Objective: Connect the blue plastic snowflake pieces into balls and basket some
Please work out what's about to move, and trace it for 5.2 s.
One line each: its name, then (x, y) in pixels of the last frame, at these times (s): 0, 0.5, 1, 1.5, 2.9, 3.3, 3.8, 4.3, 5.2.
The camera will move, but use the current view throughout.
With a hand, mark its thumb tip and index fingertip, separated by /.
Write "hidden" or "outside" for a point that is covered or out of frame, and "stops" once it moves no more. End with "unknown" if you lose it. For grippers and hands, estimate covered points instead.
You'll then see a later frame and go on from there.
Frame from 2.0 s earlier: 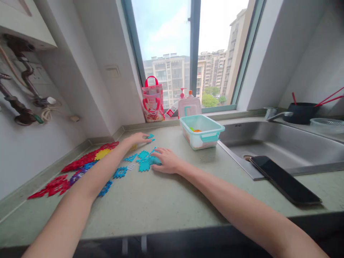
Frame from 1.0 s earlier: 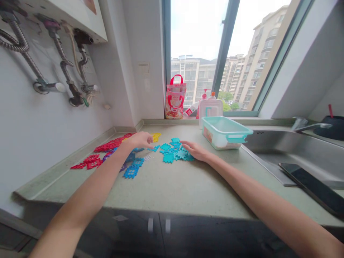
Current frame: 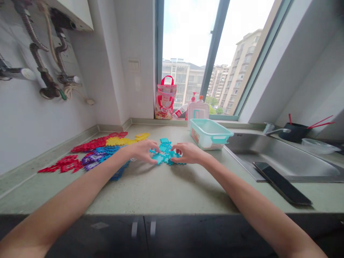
teal square snowflake pieces: (167, 154) (169, 154) (174, 158) (174, 159) (174, 153) (176, 154) (175, 154) (174, 151) (172, 159)
left hand: (156, 162)/(159, 155) (153, 154)/(149, 150) (167, 164)/(170, 154) (166, 168)/(167, 159) (163, 139)/(159, 138) (158, 145)/(155, 142) (161, 153)/(164, 147) (163, 157)/(166, 150) (166, 169)/(166, 161)
right hand: (172, 160)/(171, 153) (176, 160)/(172, 152) (184, 166)/(178, 157) (184, 166)/(179, 158) (183, 162)/(177, 153) (182, 161)/(180, 155) (185, 161)/(179, 156) (184, 154)/(178, 148) (183, 159)/(177, 154)

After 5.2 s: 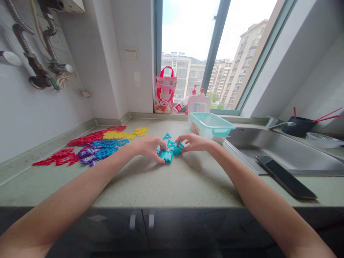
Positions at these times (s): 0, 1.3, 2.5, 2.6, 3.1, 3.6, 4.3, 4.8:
teal square snowflake pieces: (171, 152) (169, 152) (170, 149) (171, 147) (213, 116) hidden hidden hidden
left hand: (164, 162)/(165, 154) (166, 161)/(172, 147) (170, 160)/(171, 142) (171, 155)/(171, 136) (154, 132)/(145, 136) (153, 133)/(144, 136) (152, 145)/(151, 144) (149, 142)/(146, 145)
right hand: (182, 152)/(177, 147) (174, 160)/(167, 149) (174, 159)/(166, 147) (174, 156)/(167, 146) (211, 121)/(213, 114) (217, 107)/(219, 100) (180, 147)/(172, 142) (176, 147)/(174, 144)

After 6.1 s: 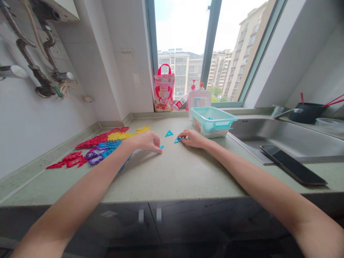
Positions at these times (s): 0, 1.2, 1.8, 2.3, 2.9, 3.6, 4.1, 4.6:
light blue triangle piece: (169, 134) (170, 134) (182, 134) (183, 136) (181, 131) (165, 148) stops
light blue triangle piece: hidden (153, 141) (154, 140) (162, 148) (167, 147) stops
light blue triangle piece: (161, 148) (158, 151) (158, 151) (158, 151) (169, 149) (165, 150) stops
left hand: (161, 153)/(158, 149) (153, 138)/(153, 138) (154, 143)/(151, 140) (160, 153)/(160, 147) (165, 153)/(167, 146) (160, 154)/(158, 152) stops
right hand: (182, 140)/(177, 139) (173, 137)/(171, 138) (184, 135)/(184, 134) (185, 132)/(185, 134) (183, 133)/(182, 130) (171, 149)/(167, 144) (174, 150)/(174, 150) (174, 149)/(174, 150)

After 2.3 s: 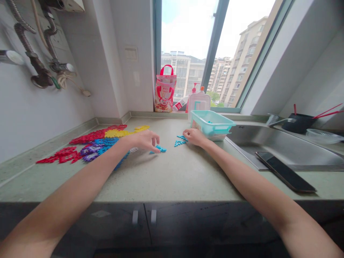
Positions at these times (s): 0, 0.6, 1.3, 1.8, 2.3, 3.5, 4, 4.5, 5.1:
light blue triangle piece: (182, 137) (180, 132) (164, 148) stops
light blue triangle piece: (179, 143) (179, 143) (179, 143) hidden hidden (177, 139) (164, 145) stops
light blue triangle piece: (156, 152) (167, 150) (163, 150) stops
left hand: (158, 153)/(158, 147) (163, 153)/(165, 146) (158, 153)/(156, 152) stops
right hand: (184, 134)/(183, 135) (183, 135)/(181, 132) (170, 149)/(166, 144) (172, 150)/(172, 150) (172, 150)/(173, 151) (183, 141)/(180, 139) (170, 145)/(166, 143) (172, 150)/(173, 150) (172, 151)/(174, 150)

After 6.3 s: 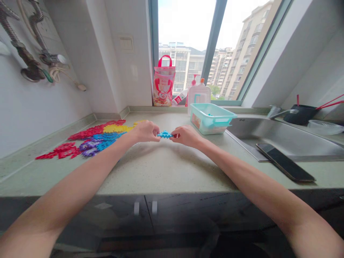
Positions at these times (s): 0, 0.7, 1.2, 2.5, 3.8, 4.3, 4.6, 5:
light blue triangle piece: (165, 135) (213, 104) hidden hidden hidden hidden hidden hidden
light blue triangle piece: (165, 134) (213, 103) hidden hidden hidden hidden hidden hidden
light blue triangle piece: (165, 135) (213, 105) hidden hidden hidden hidden hidden hidden
light blue triangle piece: (165, 136) (174, 147) (176, 147) hidden hidden hidden hidden hidden
bunch of blue snowflake pieces: (106, 141) (106, 141) (106, 141) (106, 141) (106, 141) (106, 141) (106, 141) (103, 152)
left hand: (159, 138)/(157, 137) (163, 138)/(160, 136) (167, 150)/(166, 150) (168, 147)/(163, 146) (160, 150)/(158, 149) (112, 156)/(109, 145) (100, 155)/(104, 146) (89, 160)/(89, 143)
right hand: (172, 138)/(173, 140) (216, 108)/(219, 108) (202, 106)/(201, 108) (199, 114)/(200, 113) (182, 131)/(169, 125) (167, 146)/(156, 143) (150, 160)/(142, 148) (93, 150)/(90, 139)

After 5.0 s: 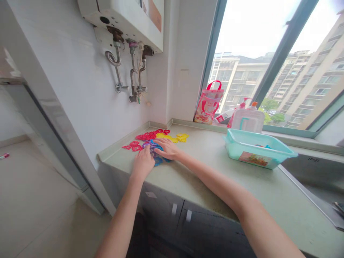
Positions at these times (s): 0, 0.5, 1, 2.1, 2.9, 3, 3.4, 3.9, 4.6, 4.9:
bunch of blue snowflake pieces: (160, 153) (165, 152) (188, 154) (188, 154) (196, 155) (197, 154) (198, 154) (199, 155) (196, 152) (196, 151)
blue square snowflake piece: hidden (154, 159) (168, 155) (182, 165) stops
blue square snowflake piece: hidden hidden hidden (211, 158) (209, 158) (211, 159) (211, 161) (212, 168) stops
left hand: (149, 156)/(151, 144) (149, 153)/(153, 145) (171, 161)/(172, 149) (186, 142)/(187, 141) (197, 152)/(194, 148) (194, 155)/(193, 149) (192, 153)/(192, 150) (198, 152)/(202, 148) (197, 155)/(201, 149) (197, 154)/(199, 142)
right hand: (154, 150)/(152, 142) (166, 160)/(163, 151) (206, 166)/(199, 157) (213, 163)/(208, 154) (208, 161)/(206, 156) (208, 163)/(205, 158) (208, 164)/(208, 158) (209, 162)/(210, 157) (212, 166)/(212, 162) (213, 163)/(213, 159)

